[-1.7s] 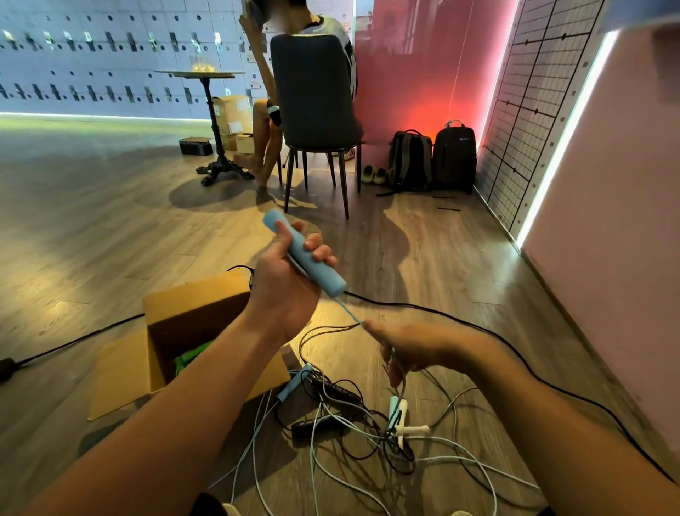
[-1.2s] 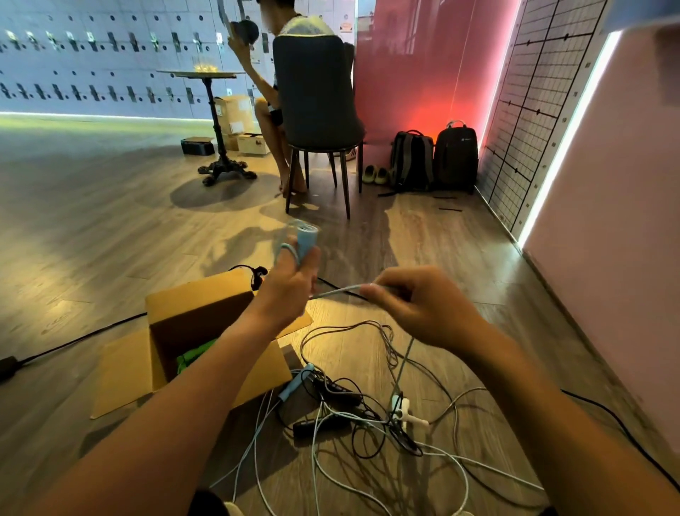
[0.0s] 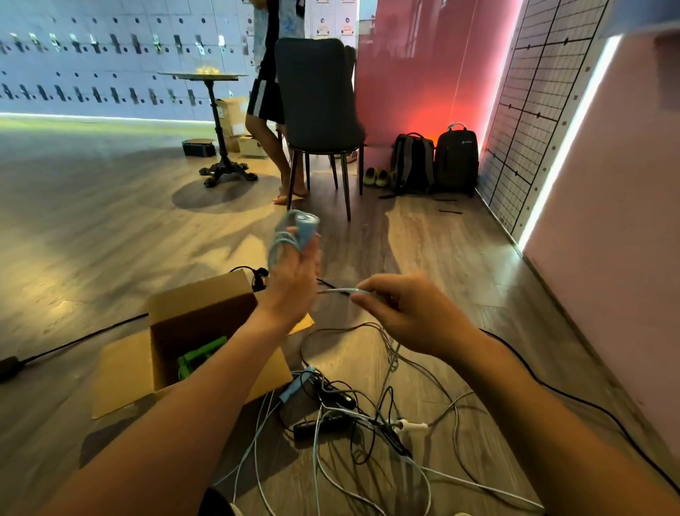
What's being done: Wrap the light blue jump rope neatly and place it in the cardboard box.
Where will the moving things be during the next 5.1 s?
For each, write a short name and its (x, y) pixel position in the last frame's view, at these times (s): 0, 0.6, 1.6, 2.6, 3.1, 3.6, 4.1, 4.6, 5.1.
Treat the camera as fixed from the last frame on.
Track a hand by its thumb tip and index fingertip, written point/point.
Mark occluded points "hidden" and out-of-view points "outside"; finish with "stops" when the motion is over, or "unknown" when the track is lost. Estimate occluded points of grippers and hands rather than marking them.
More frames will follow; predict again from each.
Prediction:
light blue jump rope: (299, 236) (343, 287) (354, 332) (294, 257) (361, 339) (310, 254) (253, 251) (346, 316) (262, 244)
left hand: (315, 240)/(324, 252) (335, 230)/(353, 262) (388, 272)/(378, 333) (306, 234)/(316, 256) (397, 286)/(378, 343) (279, 226)/(303, 231) (229, 218)/(258, 228) (363, 253)/(363, 313) (224, 225)/(256, 223)
right hand: (357, 293)/(354, 293) (375, 294)/(387, 314) (393, 238)/(409, 286) (369, 289)/(377, 308) (389, 248)/(413, 295) (362, 328)/(376, 365) (351, 297)/(375, 321) (378, 254)/(389, 277) (359, 361)/(363, 373)

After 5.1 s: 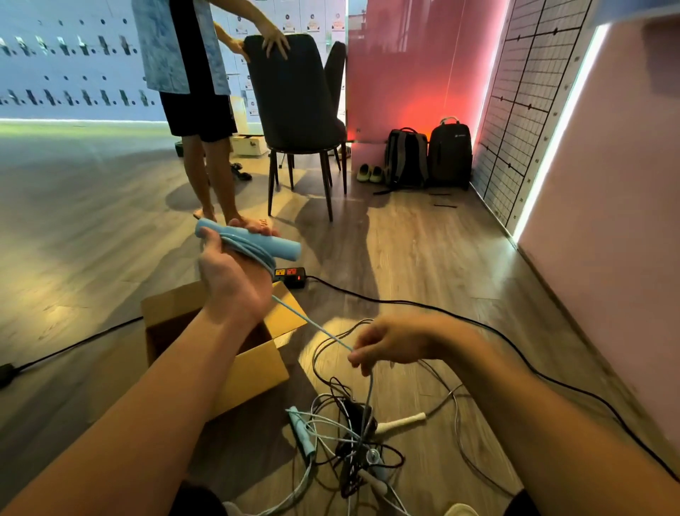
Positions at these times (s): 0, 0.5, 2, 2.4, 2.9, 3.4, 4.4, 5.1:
light blue jump rope: (249, 243) (318, 300) (245, 262) (269, 282) (233, 250) (295, 305) (238, 246) (217, 243)
left hand: (210, 224)/(242, 222) (335, 259)/(336, 294) (231, 224)/(250, 235) (267, 228)/(279, 267) (186, 230)/(224, 229) (308, 265)/(310, 304) (202, 225)/(225, 223) (170, 222)/(205, 218)
right hand: (350, 357)/(354, 368) (350, 282)/(368, 284) (381, 250)/(384, 271) (419, 239)/(420, 263) (378, 298)/(405, 320) (357, 278)/(365, 289) (365, 276)/(358, 286) (369, 263)/(364, 276)

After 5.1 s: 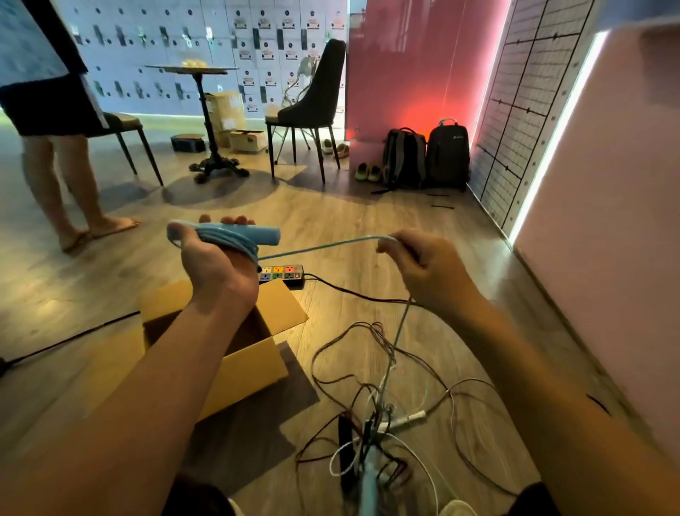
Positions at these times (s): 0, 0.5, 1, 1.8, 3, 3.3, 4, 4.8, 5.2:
light blue jump rope: (225, 237) (291, 265) (309, 264) (239, 236) (316, 266) (258, 243) (336, 317) (287, 257) (322, 294)
left hand: (178, 216)/(212, 212) (314, 249)/(318, 265) (291, 209)/(311, 244) (202, 208)/(234, 216) (301, 215)/(328, 245) (221, 215)/(256, 221) (356, 270)/(359, 318) (252, 215)/(284, 227) (323, 243)/(334, 300)
right hand: (377, 261)/(371, 273) (365, 261)/(360, 259) (347, 298)/(357, 339) (384, 249)/(378, 268) (368, 265)/(370, 293) (353, 304)/(372, 332) (381, 261)/(388, 275) (338, 323)/(332, 310) (352, 310)/(350, 279)

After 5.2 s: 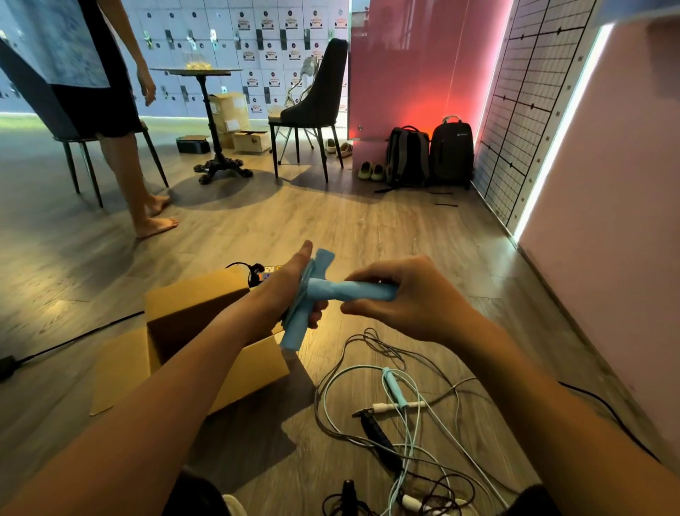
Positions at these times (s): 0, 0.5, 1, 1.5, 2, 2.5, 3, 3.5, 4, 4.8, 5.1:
light blue jump rope: (317, 293) (316, 299) (310, 291) (319, 280) (322, 278) (350, 282) (316, 275) (246, 312) (237, 360) (235, 404) (237, 407)
left hand: (318, 241)/(329, 299) (324, 331)/(329, 324) (326, 292)/(325, 288) (321, 265)/(328, 266) (330, 274)/(325, 275) (357, 277)/(350, 279) (315, 253)/(313, 260) (234, 299)/(240, 303) (229, 353)/(227, 351) (228, 390)/(224, 390) (233, 396)/(219, 391)
right hand: (345, 308)/(344, 277) (346, 282)/(352, 261) (333, 267)/(346, 266) (336, 249)/(320, 274) (337, 239)/(324, 260) (376, 238)/(363, 247) (324, 242)/(323, 228) (236, 301)/(242, 269) (230, 349)/(230, 330) (229, 384)/(229, 366) (232, 395)/(241, 378)

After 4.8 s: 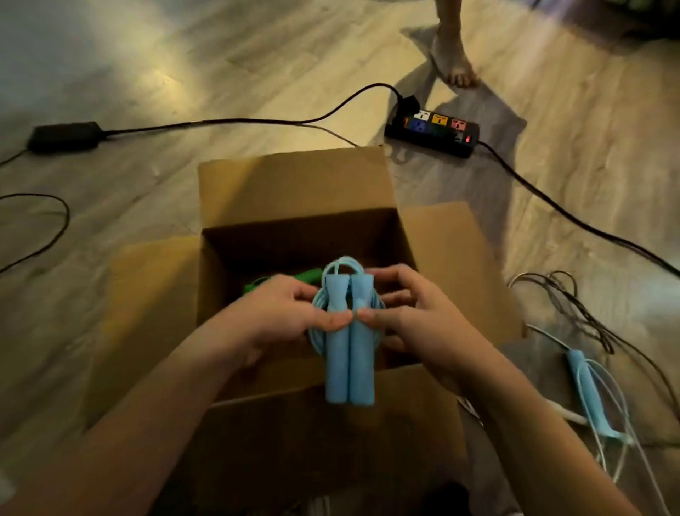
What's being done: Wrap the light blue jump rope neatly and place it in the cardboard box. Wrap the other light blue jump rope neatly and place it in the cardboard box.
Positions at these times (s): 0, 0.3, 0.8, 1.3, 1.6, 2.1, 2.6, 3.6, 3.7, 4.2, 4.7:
light blue jump rope: (348, 325) (331, 285) (307, 274) (296, 273) hidden hidden hidden hidden hidden hidden hidden
light blue jump rope: (595, 399) (595, 399) (595, 399) (595, 399) (595, 399) (595, 399) (595, 399) outside outside hidden hidden
open cardboard box: (303, 314) (303, 314) (303, 314) (303, 314) (309, 306) (311, 271) (324, 247) stops
left hand: (352, 313)/(341, 302) (342, 300)/(321, 279) (320, 294)/(308, 286) (316, 302)/(311, 304) (371, 373)/(351, 369) (388, 342)/(388, 322) (508, 446)/(512, 442) outside outside unknown
right hand: (358, 307)/(361, 269) (339, 296)/(354, 271) (326, 285)/(340, 265) (329, 286)/(340, 278) (361, 303)/(354, 279) (479, 338)/(460, 334) (592, 456)/(569, 448) outside unknown

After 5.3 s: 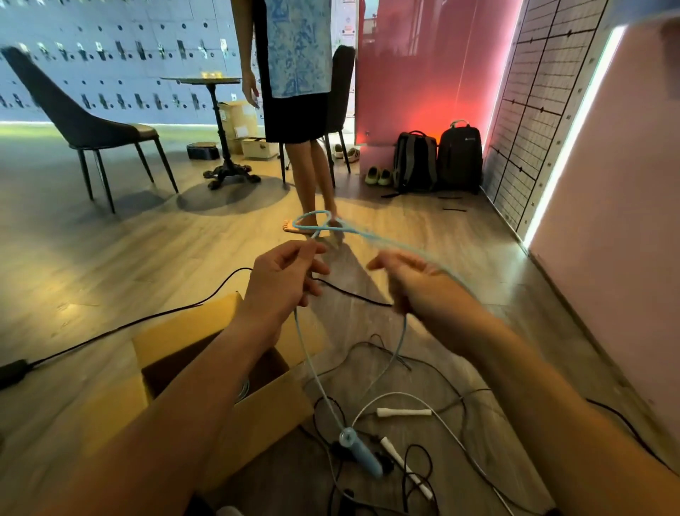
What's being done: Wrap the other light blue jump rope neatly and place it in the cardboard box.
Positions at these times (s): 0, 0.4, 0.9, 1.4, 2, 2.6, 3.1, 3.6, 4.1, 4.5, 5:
light blue jump rope: (329, 271) (315, 300) (327, 304) (314, 356) (296, 343) (319, 345) (302, 257) (284, 279) (356, 312) (266, 258) (308, 308)
left hand: (311, 241)/(326, 250) (325, 264)/(344, 274) (327, 266)/(339, 276) (372, 287)/(381, 311) (357, 276)/(359, 306) (373, 298)/(361, 298) (293, 219)/(307, 235) (296, 253)/(298, 262) (363, 259)/(376, 300) (242, 232)/(257, 240) (322, 267)/(327, 294)
right hand: (384, 252)/(365, 270) (388, 294)/(413, 251) (415, 240)/(401, 258) (365, 280)/(356, 279) (399, 278)/(391, 279) (438, 233)/(427, 237) (384, 299)/(374, 314) (390, 283)/(385, 286) (415, 257)/(413, 266) (362, 324)/(370, 341) (387, 268)/(387, 268)

